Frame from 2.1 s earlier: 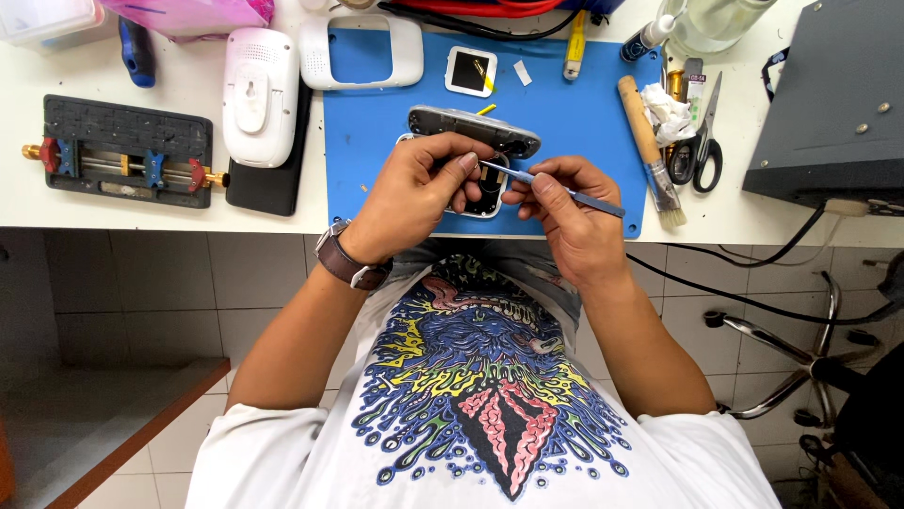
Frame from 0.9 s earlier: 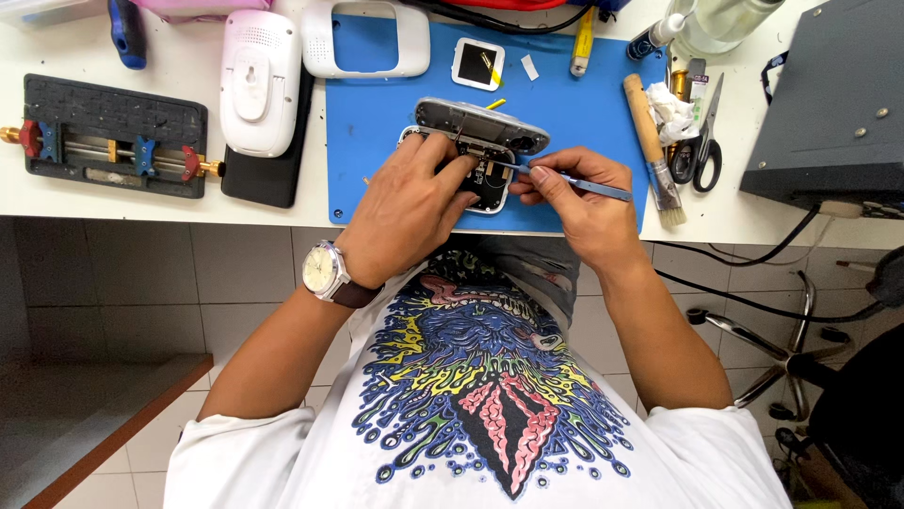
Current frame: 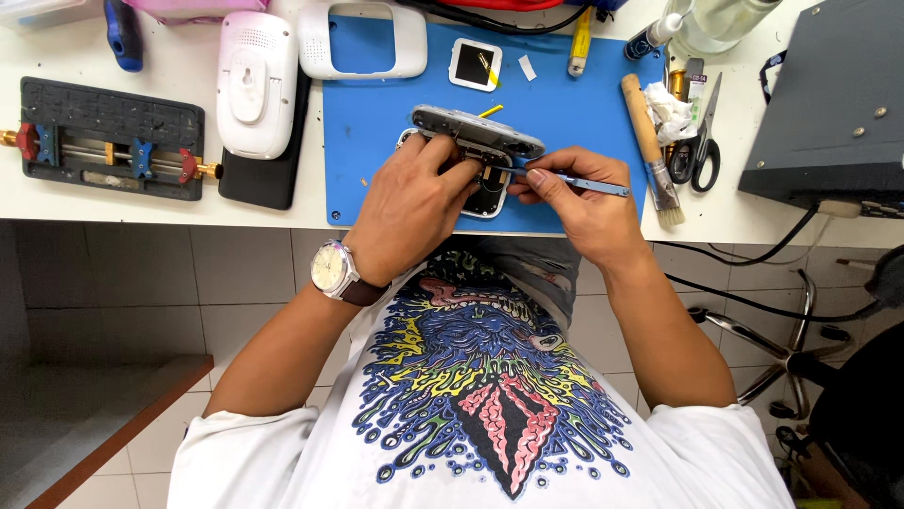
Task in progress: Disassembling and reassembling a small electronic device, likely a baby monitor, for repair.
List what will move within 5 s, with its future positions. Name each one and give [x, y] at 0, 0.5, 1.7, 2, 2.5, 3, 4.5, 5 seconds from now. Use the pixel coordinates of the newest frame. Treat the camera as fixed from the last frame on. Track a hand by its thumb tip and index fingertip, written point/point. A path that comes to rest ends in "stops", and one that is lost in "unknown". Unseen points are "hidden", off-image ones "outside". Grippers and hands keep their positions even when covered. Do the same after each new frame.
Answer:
blue metal tweezers: [559, 180] [559, 181] [557, 184] [556, 185] [557, 184] [558, 184] [604, 142] [560, 123]
left hand: [471, 180]/[471, 171] [478, 174]/[474, 174] [465, 171]/[469, 171] [468, 168]/[471, 170] [472, 164]/[474, 166] [477, 162]/[472, 165] [480, 169]/[473, 176] [425, 172]/[394, 131]
right hand: [529, 171]/[525, 168] [529, 174]/[524, 171] [526, 176]/[522, 173] [525, 176]/[521, 173] [526, 177]/[521, 174] [526, 176]/[521, 174] [577, 134]/[582, 121] [611, 116]/[571, 87]

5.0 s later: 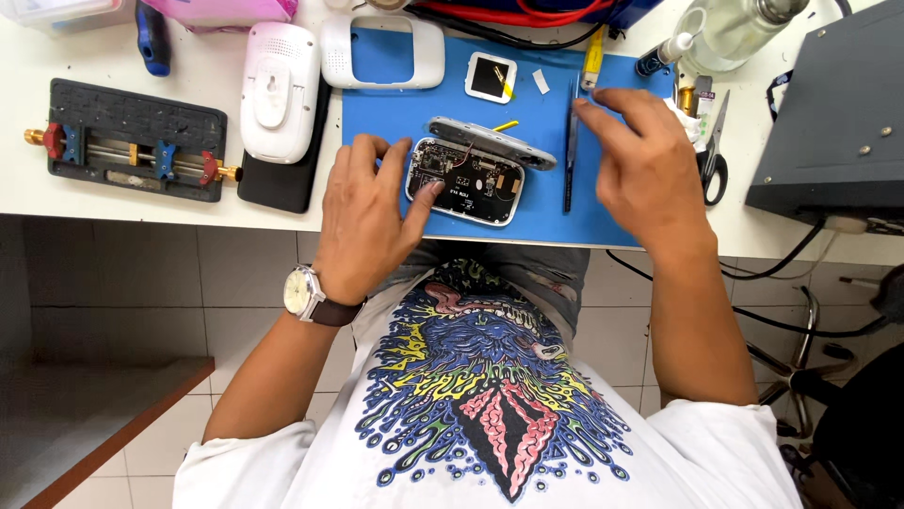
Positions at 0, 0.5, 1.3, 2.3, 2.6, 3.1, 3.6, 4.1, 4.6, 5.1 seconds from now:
grey and white baby monitor unit: [473, 173] [473, 176] [462, 177] [456, 180] [455, 182] [455, 184] [457, 185] [460, 188] [475, 171] [489, 170]
yellow-edged silver pouch battery: [504, 126] [504, 126] [483, 129] [471, 140] [471, 141] [470, 143] [470, 143] [463, 150] [490, 157] [496, 183]
left hand: [437, 181]/[407, 140] [449, 192]/[422, 156] [444, 199]/[408, 136] [409, 205]/[402, 131] [412, 213]/[421, 146] [423, 212]/[431, 143] [427, 214]/[437, 151] [438, 213]/[425, 143] [443, 170]/[455, 148] [457, 180]/[471, 153]
right hand: [619, 133]/[581, 103] [530, 174]/[524, 160] [505, 190]/[502, 185] [485, 222]/[486, 187] [485, 220]/[480, 187] [490, 223]/[482, 187] [482, 226]/[479, 188] [481, 214]/[481, 176] [514, 163]/[510, 146] [531, 168]/[525, 144]

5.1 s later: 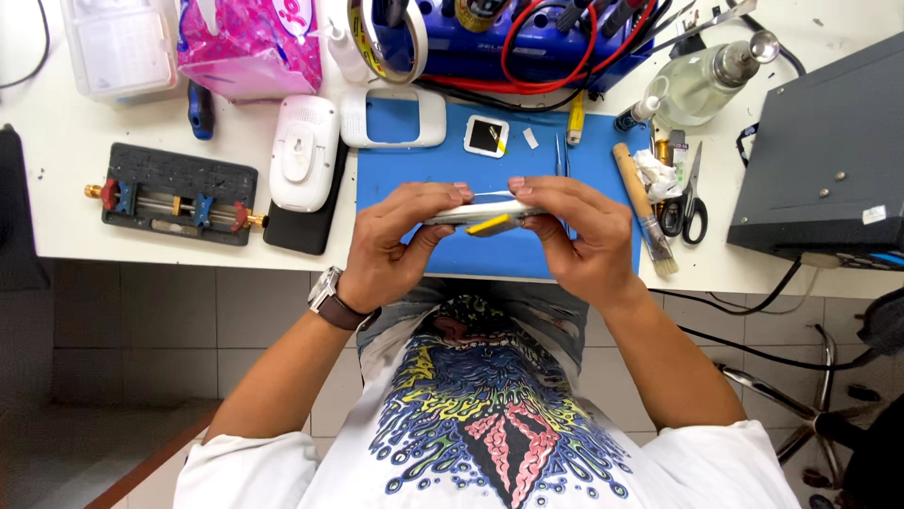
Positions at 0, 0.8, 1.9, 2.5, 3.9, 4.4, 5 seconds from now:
grey and white baby monitor unit: [484, 213] [478, 208] [466, 194] [468, 189] [484, 174] [473, 176] [468, 206]
yellow-edged silver pouch battery: [490, 225] [471, 237] [448, 216] [441, 220] [465, 207] [443, 189] [471, 177]
left hand: [457, 222]/[468, 200] [464, 217]/[475, 198] [439, 193]/[449, 182] [432, 183]/[446, 177] [420, 165]/[437, 146] [429, 145]/[454, 158] [460, 215]/[466, 186]
right hand: [521, 211]/[515, 191] [497, 205]/[491, 190] [494, 205]/[493, 165] [501, 193]/[493, 166] [559, 160]/[530, 139] [482, 213]/[484, 196] [492, 205]/[485, 184]

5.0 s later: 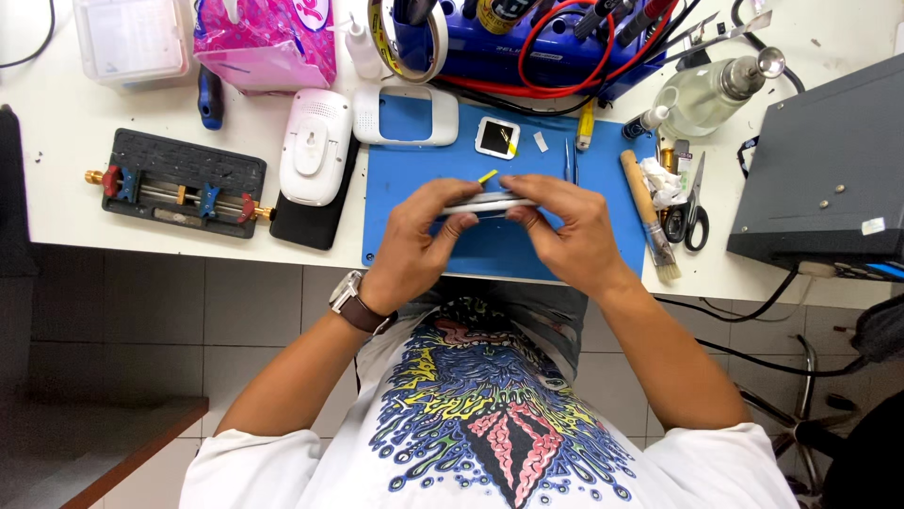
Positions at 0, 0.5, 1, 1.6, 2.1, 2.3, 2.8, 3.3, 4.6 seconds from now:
grey and white baby monitor unit: [483, 205] [491, 202] [492, 218] [484, 218] [488, 226] [487, 228] [489, 226] [494, 217] [506, 212]
yellow-edged silver pouch battery: [487, 177] [474, 176] [472, 185] [474, 183] [469, 191] [469, 191] [473, 186] [509, 184] [522, 211]
left hand: [475, 214]/[483, 185] [471, 205]/[487, 186] [473, 227]/[490, 207] [478, 227]/[490, 201] [441, 238]/[451, 216] [440, 239]/[447, 220] [438, 227]/[449, 217] [440, 206]/[474, 209] [469, 193]/[486, 194]
right hand: [506, 205]/[501, 184] [509, 201]/[493, 187] [507, 229]/[506, 185] [490, 219]/[486, 206] [523, 221]/[517, 209] [527, 227]/[523, 215] [534, 218]/[519, 211] [541, 194]/[521, 183] [525, 222]/[515, 218]

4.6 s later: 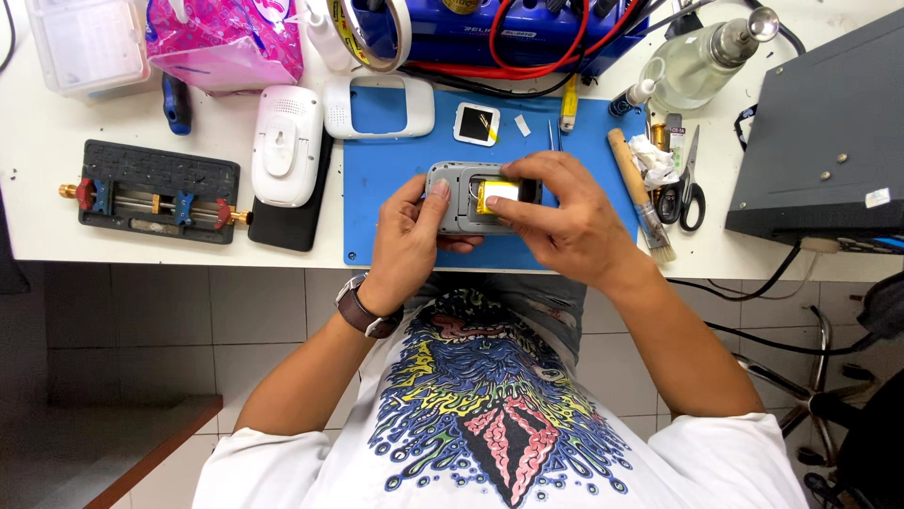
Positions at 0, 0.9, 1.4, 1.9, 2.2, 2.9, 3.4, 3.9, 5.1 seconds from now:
yellow-edged silver pouch battery: [497, 198] [489, 212] [479, 212] [475, 208] [476, 209] [499, 206] [493, 206] [505, 199] [491, 201]
left hand: [443, 182]/[462, 181] [443, 193]/[462, 188] [433, 194]/[454, 189] [429, 191]/[450, 179] [430, 195]/[453, 181] [444, 192]/[465, 180] [443, 190]/[465, 182] [446, 192]/[464, 181] [440, 202]/[460, 187]
right hand: [502, 209]/[490, 206] [512, 219]/[490, 228] [502, 235]/[477, 218] [486, 247]/[476, 220] [480, 250]/[476, 219] [501, 213]/[498, 187] [495, 208]/[503, 196] [506, 197]/[513, 185] [480, 220]/[502, 195]

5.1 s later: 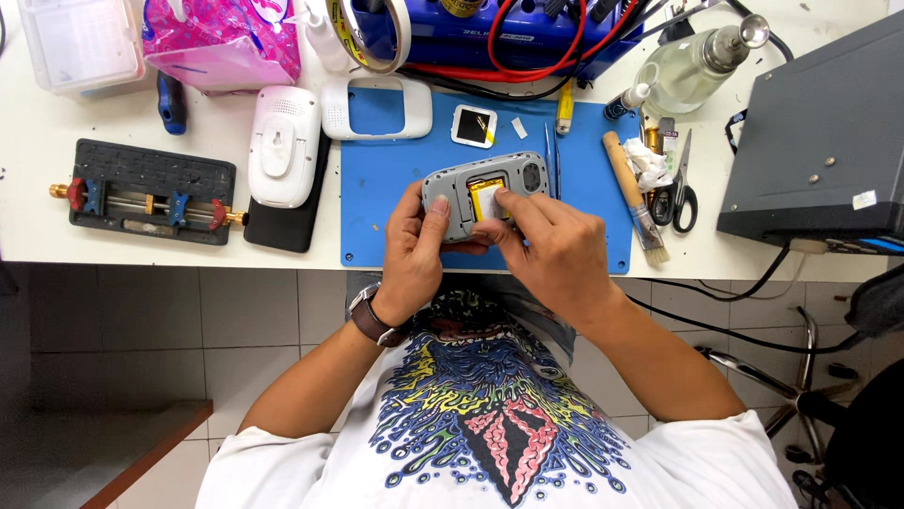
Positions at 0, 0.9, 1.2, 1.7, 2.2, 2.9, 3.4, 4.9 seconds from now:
yellow-edged silver pouch battery: [489, 201] [493, 206] [504, 209] [501, 212] [496, 220] [487, 208] stops
left hand: [438, 201]/[458, 186] [456, 204]/[470, 185] [460, 195]/[477, 174] [489, 208]/[477, 179] [483, 216]/[469, 180] [479, 227]/[443, 166] [483, 238]/[469, 181] [474, 175]/[468, 146]
right hand: [478, 220]/[500, 195] [487, 213]/[492, 211] [515, 196]/[553, 124] [503, 201]/[501, 182] [491, 210]/[490, 190] [501, 235]/[506, 165] [507, 160]/[505, 136] [535, 121]/[535, 120]

